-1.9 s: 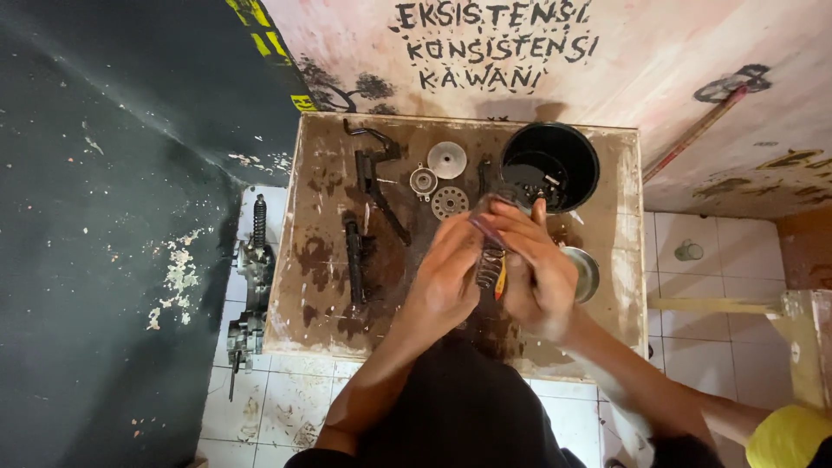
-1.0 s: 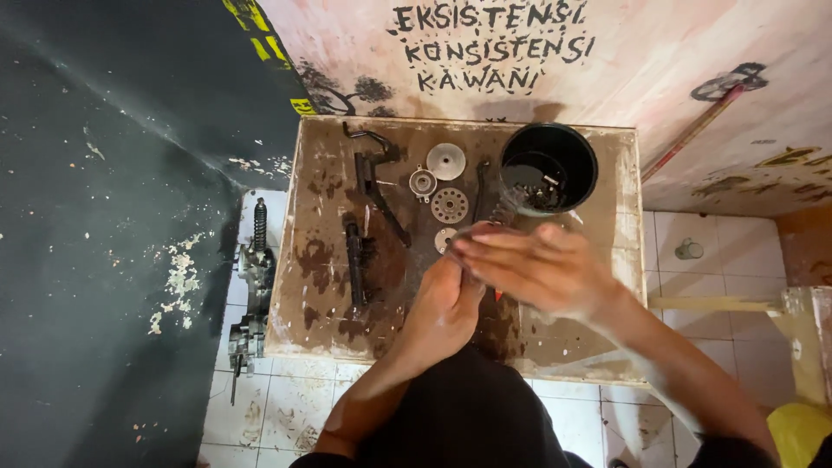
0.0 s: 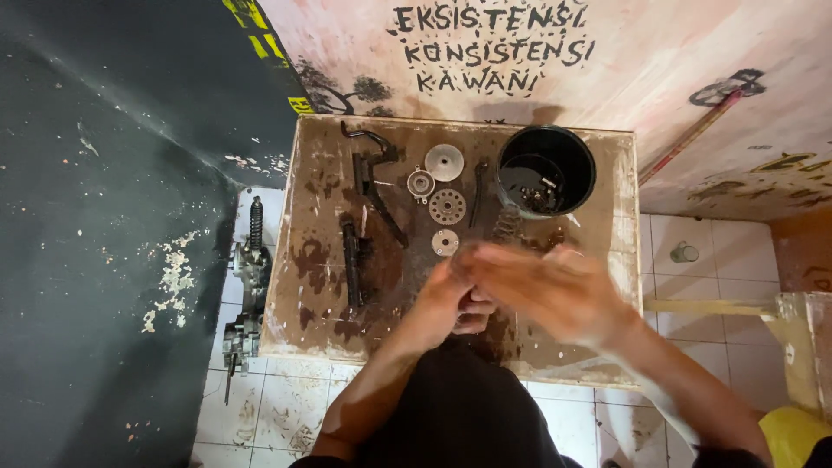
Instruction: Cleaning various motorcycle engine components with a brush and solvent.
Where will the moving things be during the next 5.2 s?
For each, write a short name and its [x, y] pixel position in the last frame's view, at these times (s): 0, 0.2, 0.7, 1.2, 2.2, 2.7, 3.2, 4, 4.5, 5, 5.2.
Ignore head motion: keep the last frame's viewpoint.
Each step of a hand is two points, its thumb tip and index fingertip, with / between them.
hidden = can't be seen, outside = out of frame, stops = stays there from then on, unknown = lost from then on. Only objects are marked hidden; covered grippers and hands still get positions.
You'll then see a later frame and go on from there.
metal coil spring: [507, 226] [509, 222] [520, 219] hidden hidden hidden [488, 247] [493, 218] [462, 187] [480, 163] [480, 165]
small piece of sandpaper: [463, 260] [470, 249] [466, 242] [478, 224] [493, 226] [506, 218] [515, 197] [579, 269] [499, 327] [494, 334] [505, 343]
left hand: [477, 258]/[502, 268] [483, 270]/[493, 245] [488, 266]/[486, 232] [479, 251]/[500, 245] [474, 243]/[495, 250] [493, 267]/[495, 242] [487, 256]/[478, 255] [473, 237]/[462, 227] [466, 198]/[465, 201] [479, 172]/[472, 173] [474, 172]/[465, 165]
right hand: [508, 267]/[486, 248] [514, 250]/[495, 231] [509, 252]/[501, 230] [500, 241]/[497, 222] [531, 251]/[521, 223] [524, 262]/[513, 239] [531, 252]/[514, 231] [564, 262]/[562, 241] [526, 329]/[525, 325] [532, 342]/[526, 335] [539, 351]/[532, 344]

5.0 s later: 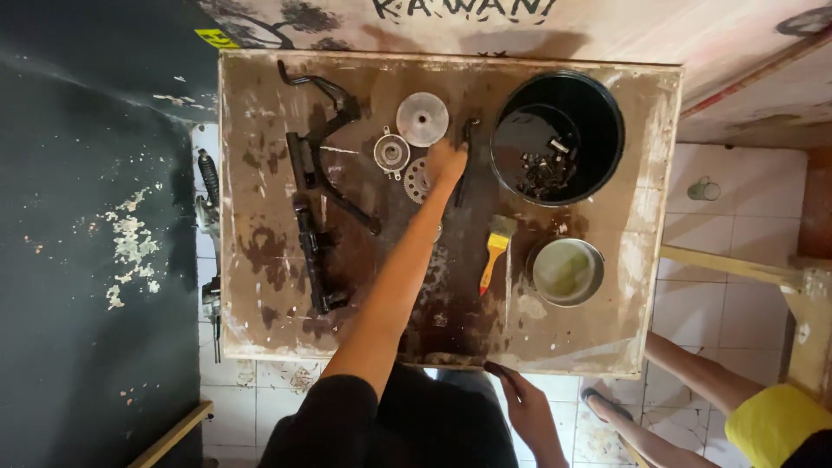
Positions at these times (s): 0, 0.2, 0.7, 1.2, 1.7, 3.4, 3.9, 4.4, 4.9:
metal coil spring: [464, 137] [464, 141] [461, 172] [461, 172] [461, 172] hidden hidden hidden hidden
small piece of sandpaper: [462, 361] [473, 367] [463, 382] [469, 367] [462, 370] hidden outside hidden hidden
black tubular mounting bracket: [313, 254] [313, 254] [313, 254] [326, 264] [324, 257] [405, 449] [401, 429] [410, 397] outside
left hand: [465, 144]/[456, 141] [458, 144]/[447, 132] [397, 251]/[389, 239] [342, 283]/[318, 279] [341, 266]/[337, 274] [319, 392]/outside [333, 402]/outside [344, 407]/[333, 454] outside
right hand: [500, 378]/[496, 364] [508, 383]/[502, 370] [493, 377]/[490, 364] [489, 372]/[488, 359] [482, 377]/[483, 361] [476, 425]/[416, 460] outside outside outside

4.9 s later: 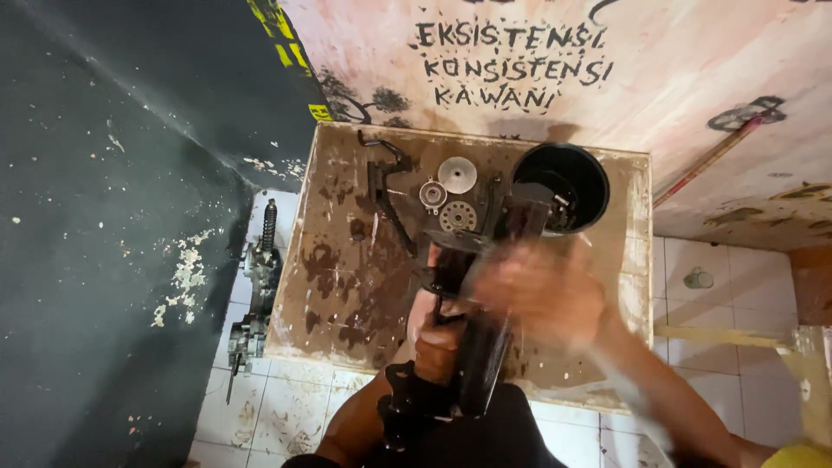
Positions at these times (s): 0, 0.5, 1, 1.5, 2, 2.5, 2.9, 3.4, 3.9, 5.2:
small piece of sandpaper: hidden hidden hidden hidden hidden hidden [449, 372] [489, 309] [533, 264] [467, 305]
black tubular mounting bracket: [484, 306] [483, 306] [480, 302] [478, 291] [483, 315] [486, 297] [485, 294] [501, 269] [497, 257] [469, 241]
left hand: [426, 300]/[423, 320] [443, 288]/[440, 323] [427, 297]/[425, 332] [402, 342]/[401, 384] [403, 347]/[406, 396] [409, 267]/[417, 313] [404, 234]/[416, 288] [415, 217]/[457, 280] [461, 205]/[513, 244] [448, 203]/[494, 209]
right hand: [567, 253]/[508, 272] [592, 268]/[554, 291] [587, 257]/[547, 275] [560, 261]/[504, 280] [561, 261]/[488, 270] [560, 274]/[509, 260] [563, 306]/[526, 278] [538, 313]/[523, 290] [584, 297]/[571, 287] [509, 301]/[478, 294]

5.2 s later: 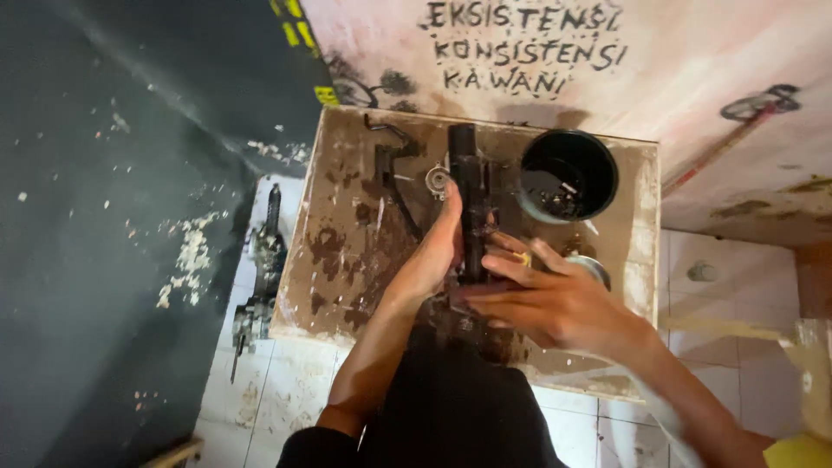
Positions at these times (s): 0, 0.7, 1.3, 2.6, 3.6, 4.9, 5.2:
small piece of sandpaper: [468, 292] [492, 314] [484, 316] hidden hidden hidden hidden
black tubular mounting bracket: [471, 227] [363, 259] stops
large metal gear with holes: [462, 200] [462, 200] [462, 200] [462, 200] [464, 204] [451, 227] [448, 220]
yellow paintbrush with red tip: [524, 261] [524, 261] [524, 261] [508, 264] hidden [572, 337] [597, 327]
left hand: [449, 188]/[496, 195] [379, 256]/[376, 264] [371, 258]/[368, 262] [389, 280]/[384, 266] [466, 220]/[461, 202] [460, 234]/[435, 221] [442, 221]/[457, 215]
right hand: [511, 289]/[480, 281] [507, 313]/[510, 313] [493, 308]/[495, 302] [493, 282]/[506, 264] [519, 326]/[521, 325] [583, 322]/[573, 325] [604, 309]/[598, 320]

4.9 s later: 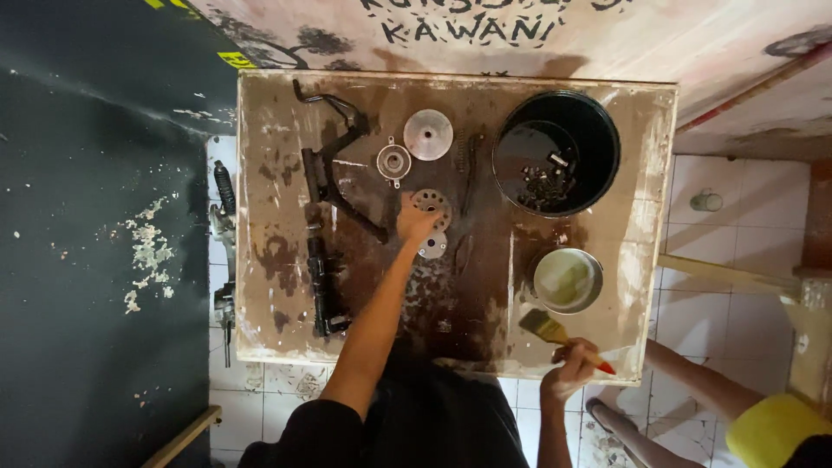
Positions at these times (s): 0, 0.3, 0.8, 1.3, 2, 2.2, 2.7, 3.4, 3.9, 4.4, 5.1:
large metal gear with holes: [429, 211] [417, 235] [403, 297] [430, 351] [455, 369] [448, 372] [450, 372] [438, 364] [425, 366] [432, 375] [439, 386]
yellow paintbrush with red tip: [567, 341] [595, 328] [580, 293] [614, 321] [537, 343] [497, 361] [520, 366] [495, 388] [535, 377] [495, 422] [517, 393]
left hand: [441, 211]/[411, 192] [412, 224]/[432, 209] [381, 262]/[421, 245] [374, 288]/[445, 276] [397, 300]/[474, 286] [389, 306]/[464, 286] [404, 305]/[462, 278] [380, 307]/[434, 271] [366, 310]/[417, 272] [372, 321]/[423, 279] [381, 322]/[444, 284]
right hand: [580, 344]/[569, 342] [607, 326]/[598, 331] [585, 284]/[582, 289] [636, 317]/[627, 307] [585, 354]/[572, 349] [517, 373]/[520, 366] [510, 389]/[510, 381] [516, 399]/[516, 389] [519, 398]/[523, 388] [505, 421]/[505, 419] [520, 421]/[520, 409]

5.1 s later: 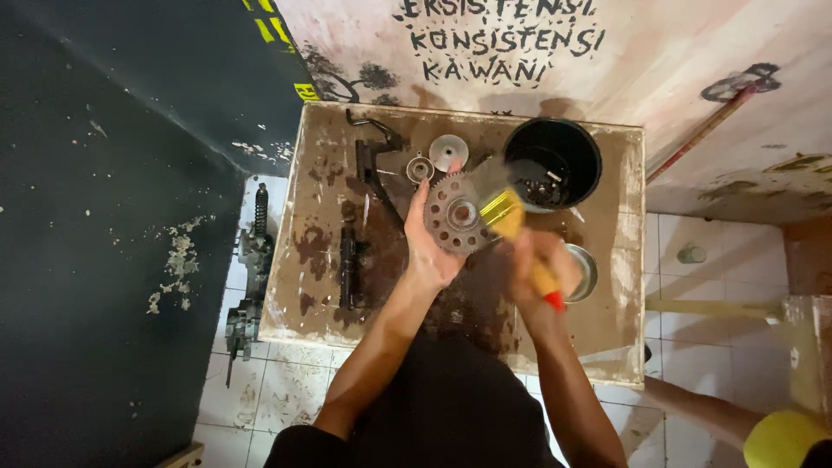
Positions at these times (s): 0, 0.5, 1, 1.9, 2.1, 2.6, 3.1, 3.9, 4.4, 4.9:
yellow paintbrush with red tip: [516, 231] [501, 258] [494, 260] [485, 254] [518, 223] [494, 263] [493, 270] [532, 240] [518, 253] [503, 270]
right hand: [520, 248]/[520, 247] [498, 259]/[504, 263] [499, 261]/[502, 266] [507, 246]/[512, 250] [511, 240]/[514, 247] [495, 262]/[504, 269] [518, 252]/[519, 258] [530, 249]/[537, 260] [518, 267]/[521, 270] [526, 256]/[533, 269]

